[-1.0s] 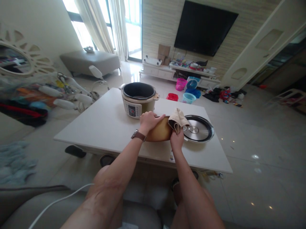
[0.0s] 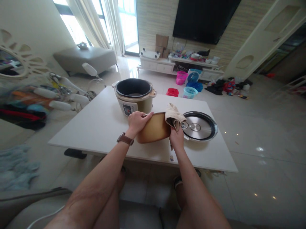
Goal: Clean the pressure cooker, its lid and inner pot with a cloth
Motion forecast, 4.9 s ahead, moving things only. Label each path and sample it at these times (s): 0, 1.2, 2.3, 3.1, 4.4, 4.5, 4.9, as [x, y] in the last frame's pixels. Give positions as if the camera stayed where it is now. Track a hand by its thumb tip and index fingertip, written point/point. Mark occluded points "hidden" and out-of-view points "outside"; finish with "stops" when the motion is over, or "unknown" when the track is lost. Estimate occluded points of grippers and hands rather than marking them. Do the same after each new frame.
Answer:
golden inner pot: [154, 128] [152, 134] [147, 132] [151, 132] [150, 134] stops
beige cloth: [175, 118] [176, 123] [168, 120] [175, 120] [175, 124] [175, 123] [166, 120]
left hand: [152, 112]/[147, 121] [150, 118]/[148, 124] [145, 117]/[138, 127] [146, 116]/[140, 127] [146, 117]/[138, 128] stops
right hand: [171, 125]/[171, 121] [171, 129]/[172, 124] [165, 131]/[165, 125] [171, 128]/[170, 127] [171, 129]/[169, 128] [172, 129]/[169, 128] [165, 133]/[165, 126]

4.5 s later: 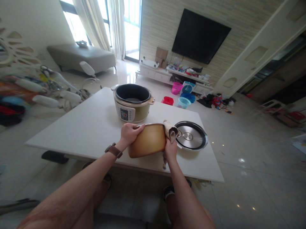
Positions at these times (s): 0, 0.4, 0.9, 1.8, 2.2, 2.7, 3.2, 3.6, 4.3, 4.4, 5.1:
beige cloth: [171, 132] [163, 128] [172, 131] [168, 132] [168, 132] [168, 132] [162, 127] [170, 131] [168, 129] [166, 128] [169, 129]
right hand: [168, 137]/[165, 136] [161, 141]/[162, 134] [168, 136]/[167, 134] [166, 137]/[163, 135] [165, 137]/[163, 135] [166, 136]/[164, 134] [161, 139]/[162, 131] [167, 136]/[166, 133] [166, 139]/[166, 132] [165, 140]/[165, 133] [167, 136]/[166, 132]

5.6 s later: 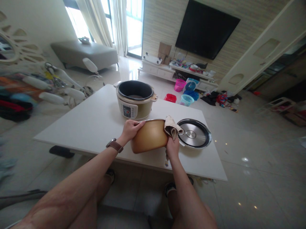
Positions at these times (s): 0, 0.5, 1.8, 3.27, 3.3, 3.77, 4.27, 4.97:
golden inner pot: [149, 135] [148, 136] [152, 134] [151, 135] [151, 135] [147, 137] [152, 135] [143, 139]
beige cloth: [173, 127] [171, 128] [174, 127] [172, 125] [171, 124] [162, 124] [174, 127] [156, 127]
right hand: [170, 134]/[169, 129] [168, 134]/[169, 128] [172, 134]/[173, 128] [170, 133]/[170, 128] [170, 133]/[169, 128] [165, 137]/[164, 128] [173, 132]/[172, 128] [160, 142]/[157, 131]

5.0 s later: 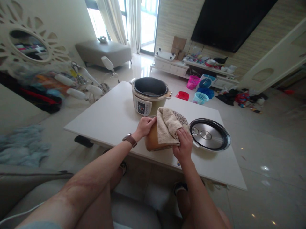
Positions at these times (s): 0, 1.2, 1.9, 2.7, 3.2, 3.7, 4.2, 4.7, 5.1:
golden inner pot: [158, 136] [156, 136] [166, 133] [158, 137] [167, 133] [166, 132] stops
beige cloth: [171, 125] [171, 125] [190, 129] [171, 125] [190, 132] [190, 126] [183, 122] [190, 127] [184, 124]
right hand: [175, 141]/[173, 130] [175, 141]/[172, 129] [187, 130]/[187, 129] [173, 141]/[171, 127] [188, 131]/[187, 128] [187, 131]/[186, 127] [183, 133]/[183, 125] [187, 131]/[187, 128] [182, 134]/[182, 127]

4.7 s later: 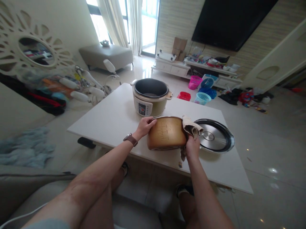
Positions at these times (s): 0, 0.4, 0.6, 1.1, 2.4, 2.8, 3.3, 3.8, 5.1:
golden inner pot: [166, 133] [164, 133] [158, 137] [166, 133] [167, 133] [168, 134] [164, 134] [162, 135] [168, 133]
beige cloth: [191, 128] [185, 124] [172, 126] [189, 124] [190, 124] [192, 127] [187, 124] [176, 123] [191, 126]
right hand: [189, 131]/[189, 128] [183, 135]/[183, 128] [174, 143]/[171, 130] [188, 133]/[188, 127] [188, 133]/[188, 127] [190, 131]/[189, 129] [184, 134]/[183, 129] [181, 137]/[180, 126] [189, 131]/[188, 128]

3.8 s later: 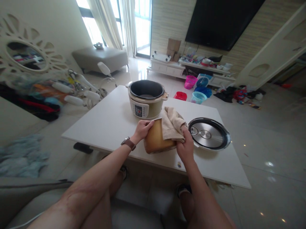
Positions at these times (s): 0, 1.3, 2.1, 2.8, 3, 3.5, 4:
golden inner pot: [159, 136] [165, 134] [160, 132] [152, 131] [158, 131] [155, 126] [161, 132]
beige cloth: [173, 123] [188, 126] [185, 124] [166, 126] [166, 128] [166, 134] [186, 123]
left hand: [154, 121]/[147, 129] [155, 119]/[148, 128] [146, 114]/[147, 119] [145, 115]/[147, 120] [145, 115]/[147, 121] [144, 116]/[146, 121] [148, 115]/[149, 124]
right hand: [178, 137]/[177, 127] [186, 131]/[185, 128] [183, 133]/[183, 127] [167, 141]/[167, 126] unknown

